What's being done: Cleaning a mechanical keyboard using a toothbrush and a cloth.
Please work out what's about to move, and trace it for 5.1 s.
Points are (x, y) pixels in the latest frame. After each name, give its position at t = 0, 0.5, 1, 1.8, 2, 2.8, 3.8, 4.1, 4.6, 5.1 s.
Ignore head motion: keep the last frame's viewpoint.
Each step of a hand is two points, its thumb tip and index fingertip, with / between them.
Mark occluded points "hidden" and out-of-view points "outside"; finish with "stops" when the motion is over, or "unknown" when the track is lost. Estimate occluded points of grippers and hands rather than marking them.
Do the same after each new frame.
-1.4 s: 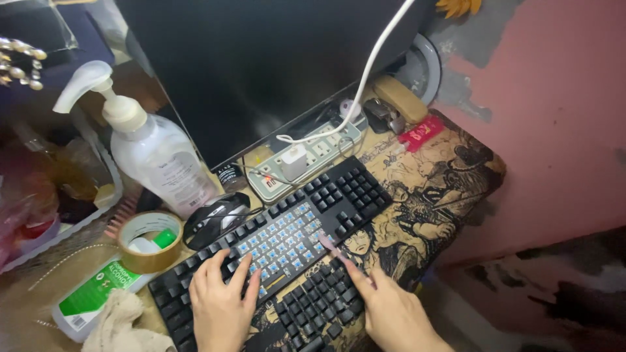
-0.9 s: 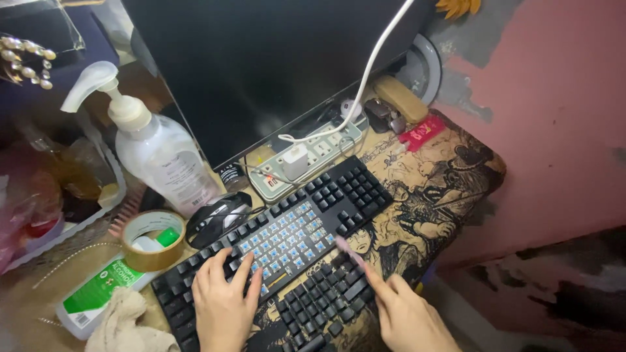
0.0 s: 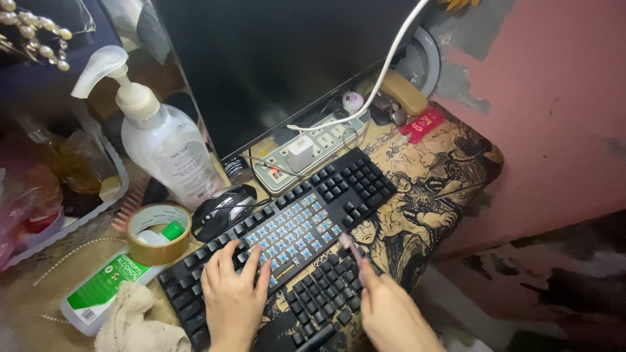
pink toothbrush: (359, 260) (328, 246) (313, 259) (291, 269) (328, 248) (275, 280) (321, 227) (326, 239) (354, 191) (305, 215)
left hand: (267, 264)/(256, 247) (321, 263)/(322, 260) (304, 277)/(311, 244) (275, 300)/(297, 258) (314, 271)/(328, 238) (257, 324)/(274, 273) (270, 217)/(273, 210) (282, 213)/(280, 226) (249, 234)/(255, 242) (243, 241)/(237, 225)
right hand: (368, 288)/(370, 259) (317, 304)/(339, 249) (365, 203)/(344, 177) (362, 207)/(349, 181) (363, 209)/(350, 183) (364, 211)/(351, 183) (342, 246)/(325, 227) (345, 252)/(324, 243) (372, 204)/(355, 192) (347, 209)/(310, 204)

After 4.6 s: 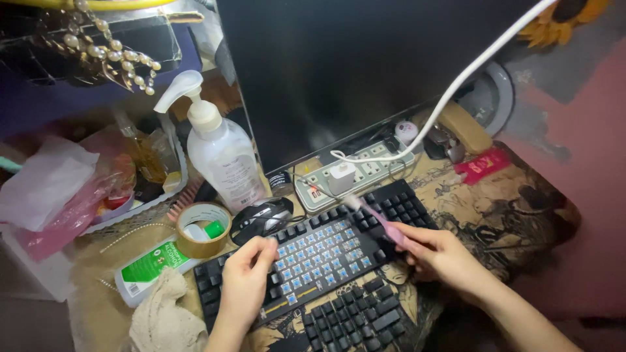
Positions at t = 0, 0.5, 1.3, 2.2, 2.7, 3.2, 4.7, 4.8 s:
pink toothbrush: (387, 227) (333, 240) (331, 252) (317, 234) (372, 230) (316, 255) (355, 243) (349, 244)
left hand: (275, 248)/(279, 256) (268, 254)/(267, 237) (283, 259)/(279, 246) (270, 258)/(265, 238) (271, 260)/(266, 241) (265, 261)/(261, 240) stops
right hand: (404, 244)/(389, 228) (377, 243)/(340, 230) (350, 289)/(338, 254) (357, 241)/(323, 229) (414, 246)/(376, 220) (353, 268)/(325, 248) (392, 265)/(361, 232) (385, 259)/(356, 235)

